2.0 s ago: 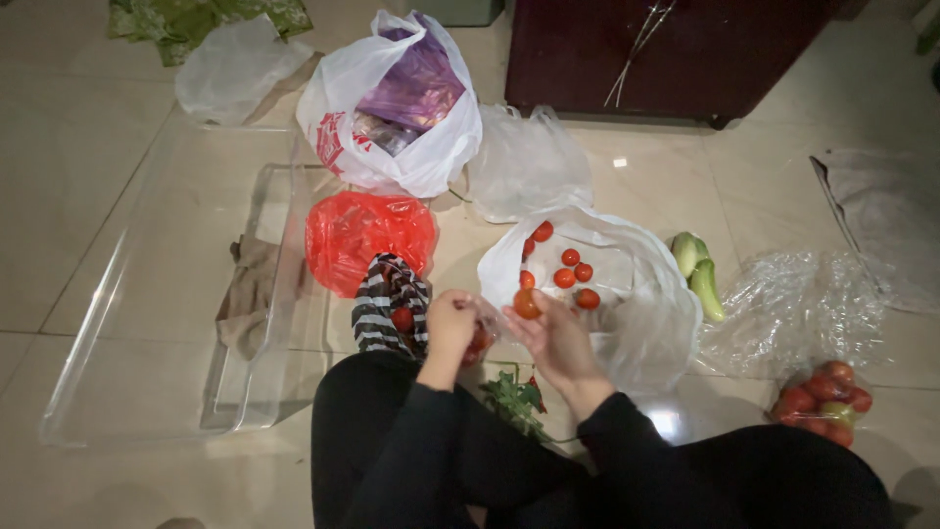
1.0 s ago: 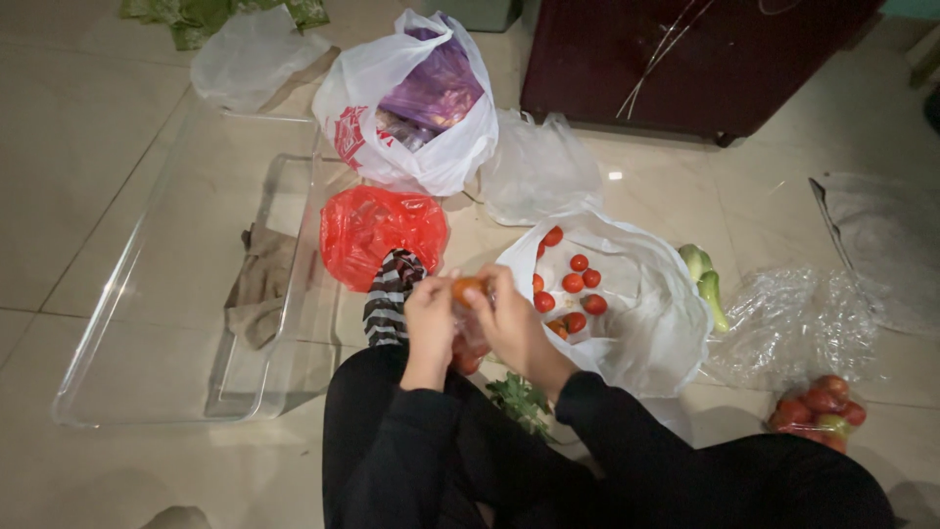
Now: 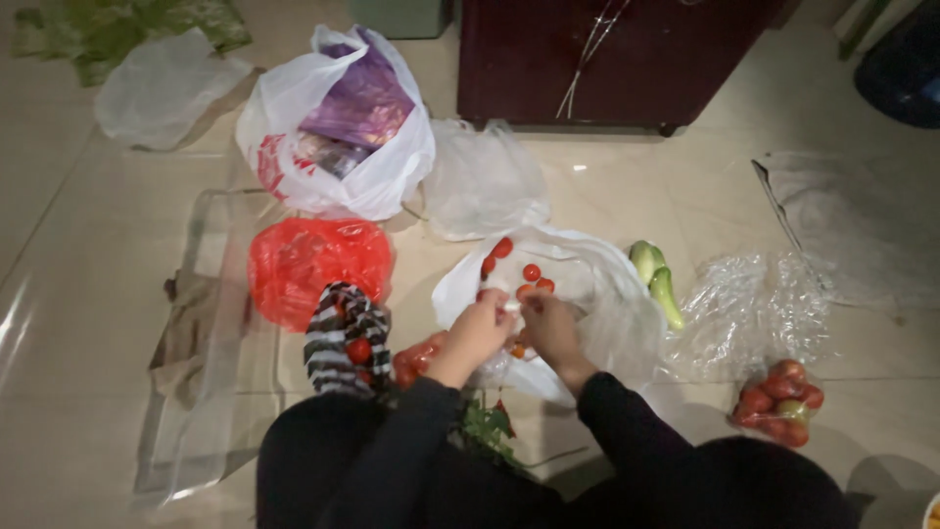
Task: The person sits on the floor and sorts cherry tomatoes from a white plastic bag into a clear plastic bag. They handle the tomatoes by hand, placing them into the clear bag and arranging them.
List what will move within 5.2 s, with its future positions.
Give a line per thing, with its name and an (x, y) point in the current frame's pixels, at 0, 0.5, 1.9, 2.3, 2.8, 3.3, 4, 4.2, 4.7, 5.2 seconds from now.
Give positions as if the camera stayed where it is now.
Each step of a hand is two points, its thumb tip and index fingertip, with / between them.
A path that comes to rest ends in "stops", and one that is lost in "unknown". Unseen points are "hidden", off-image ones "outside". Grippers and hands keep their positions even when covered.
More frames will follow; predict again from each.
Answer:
clear bag of red tomatoes: (420, 360) (420, 360) (420, 360) (420, 360) (420, 360) (420, 360) (420, 360) (420, 360) (456, 352) (425, 366)
handful of red tomatoes: (495, 256) (492, 269) (475, 337) (475, 344) (473, 341) (465, 338) (540, 321) (564, 328) (568, 329) (435, 336)
left hand: (511, 314)/(502, 296) (492, 291)/(483, 264) (453, 325)/(478, 315) (456, 327)/(484, 336) (443, 323)/(496, 335) (438, 324)/(492, 344) (474, 329)/(462, 331) (509, 334)/(474, 322) (444, 311)/(449, 313) (418, 306)/(420, 306)
right hand: (524, 305)/(524, 298) (506, 261)/(502, 259) (498, 341)/(500, 316) (482, 335)/(474, 321) (507, 316)/(501, 321) (473, 355)/(474, 316) (558, 317)/(546, 309) (585, 322)/(569, 318) (594, 321)/(565, 319) (440, 332)/(449, 312)

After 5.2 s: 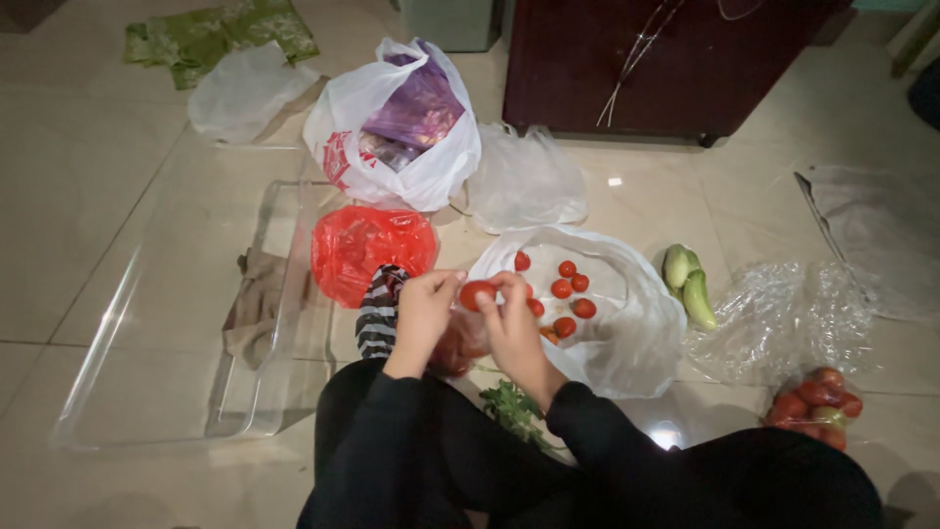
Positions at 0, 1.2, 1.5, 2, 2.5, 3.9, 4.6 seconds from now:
clear bag of red tomatoes: (460, 338) (492, 348) (517, 437) (528, 408) (590, 389) (573, 466) (558, 460)
left hand: (461, 275)/(461, 278) (508, 377)/(496, 294) (541, 393)/(554, 384) (559, 347)/(554, 372) (563, 345)/(569, 350) (547, 423)/(545, 410) (532, 434)/(542, 428)
right hand: (481, 295)/(488, 280) (469, 290)/(483, 300) (505, 288)/(520, 302) (591, 347)/(584, 309) (598, 361)/(595, 373) (573, 366)/(513, 358) (532, 363)/(523, 363)

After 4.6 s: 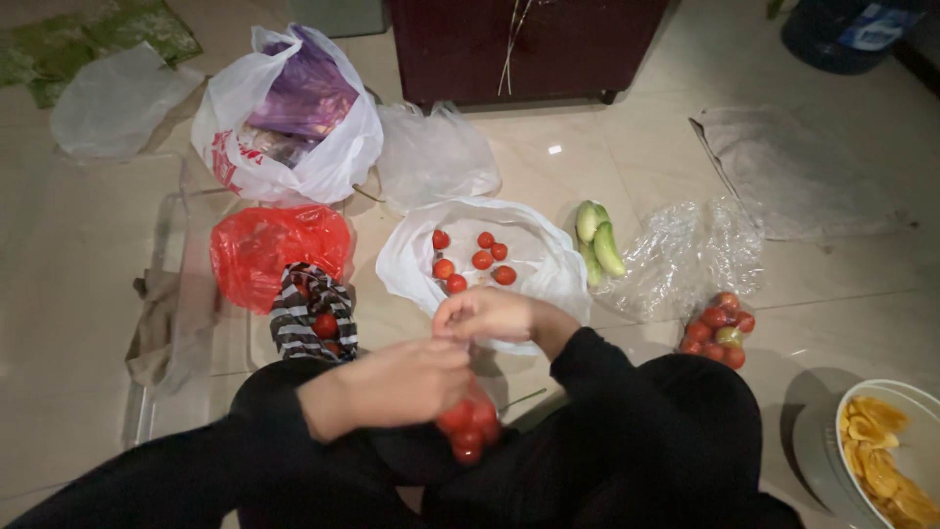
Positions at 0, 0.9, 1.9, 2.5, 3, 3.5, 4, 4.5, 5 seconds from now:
clear bag of red tomatoes: (468, 422) (391, 363) (394, 350) (387, 351) (387, 350) (383, 344) (388, 345) (395, 349) (395, 349)
left hand: (447, 403)/(457, 395) (378, 350)/(389, 342) (387, 337)/(381, 305) (375, 322)/(359, 302) (373, 319)/(359, 293) (375, 318)/(369, 282) (389, 319)/(392, 312) (395, 325)/(403, 322) (395, 327)/(395, 325)
right hand: (449, 335)/(441, 337) (402, 317)/(393, 315) (397, 330)/(397, 325) (387, 335)/(381, 323) (388, 327)/(382, 322) (388, 324)/(386, 311) (396, 314)/(392, 312) (405, 321)/(401, 322) (398, 316)/(397, 311)

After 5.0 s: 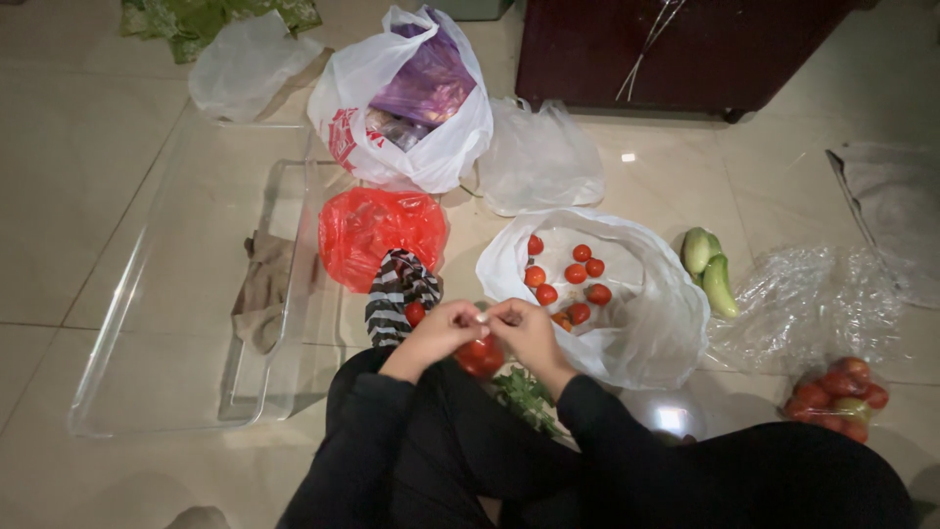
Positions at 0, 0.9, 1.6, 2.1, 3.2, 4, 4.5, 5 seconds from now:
left hand: (482, 330)/(481, 327) (490, 368)/(494, 363) (490, 380)/(494, 375) (483, 380)/(488, 373) (474, 320)/(461, 298) (469, 322)/(455, 289) (475, 327)/(463, 296) (472, 320)/(461, 301)
right hand: (489, 320)/(488, 314) (497, 327)/(486, 324) (484, 328)/(478, 326) (498, 348)/(475, 339) (490, 339)/(488, 332) (485, 334)/(480, 327) (488, 332)/(486, 323) (481, 323)/(483, 320)

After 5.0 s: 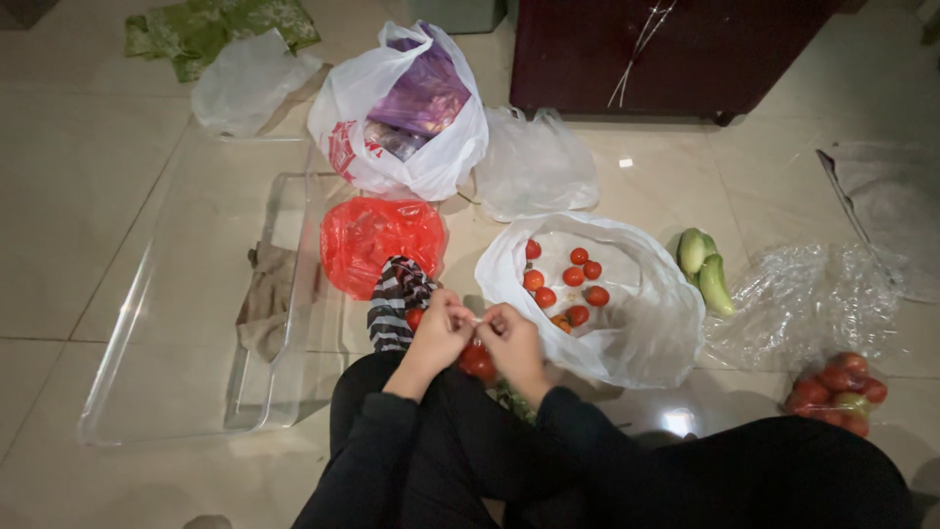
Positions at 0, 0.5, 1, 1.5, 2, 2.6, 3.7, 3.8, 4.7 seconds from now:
clear bag of red tomatoes: (476, 357) (476, 359) (479, 354) (478, 352) (476, 357) (476, 361) (659, 308) (729, 309) (801, 359)
clear bag of red and green tomatoes: (834, 392) (834, 392) (834, 392) (834, 392) (834, 392) (834, 392) (834, 392) (834, 392) (859, 395)
left hand: (472, 325)/(460, 306) (479, 333)/(470, 308) (474, 325)/(463, 300) (476, 321)/(463, 298) (474, 326)/(475, 304) (475, 331)/(474, 326) (668, 329)/(645, 256) (731, 320)/(710, 257) (817, 351)/(795, 328)
right hand: (480, 327)/(482, 325) (488, 324)/(487, 320) (488, 328)/(482, 322) (485, 328)/(486, 320) (484, 328)/(484, 313) (488, 343)/(485, 327) (675, 270)/(680, 255) (746, 276)/(763, 253) (861, 380)/outside

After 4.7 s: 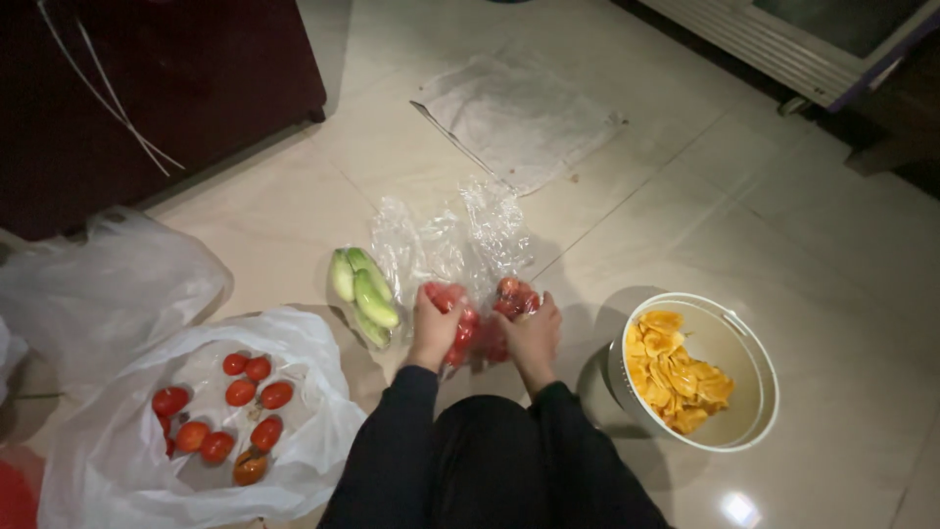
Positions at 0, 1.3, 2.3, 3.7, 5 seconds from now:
clear bag of red tomatoes: (454, 323) (410, 349) stops
clear bag of red and green tomatoes: (513, 312) outside outside outside outside
left hand: (465, 302)/(443, 291) outside outside outside outside
right hand: (494, 312)/(552, 289) outside outside outside outside

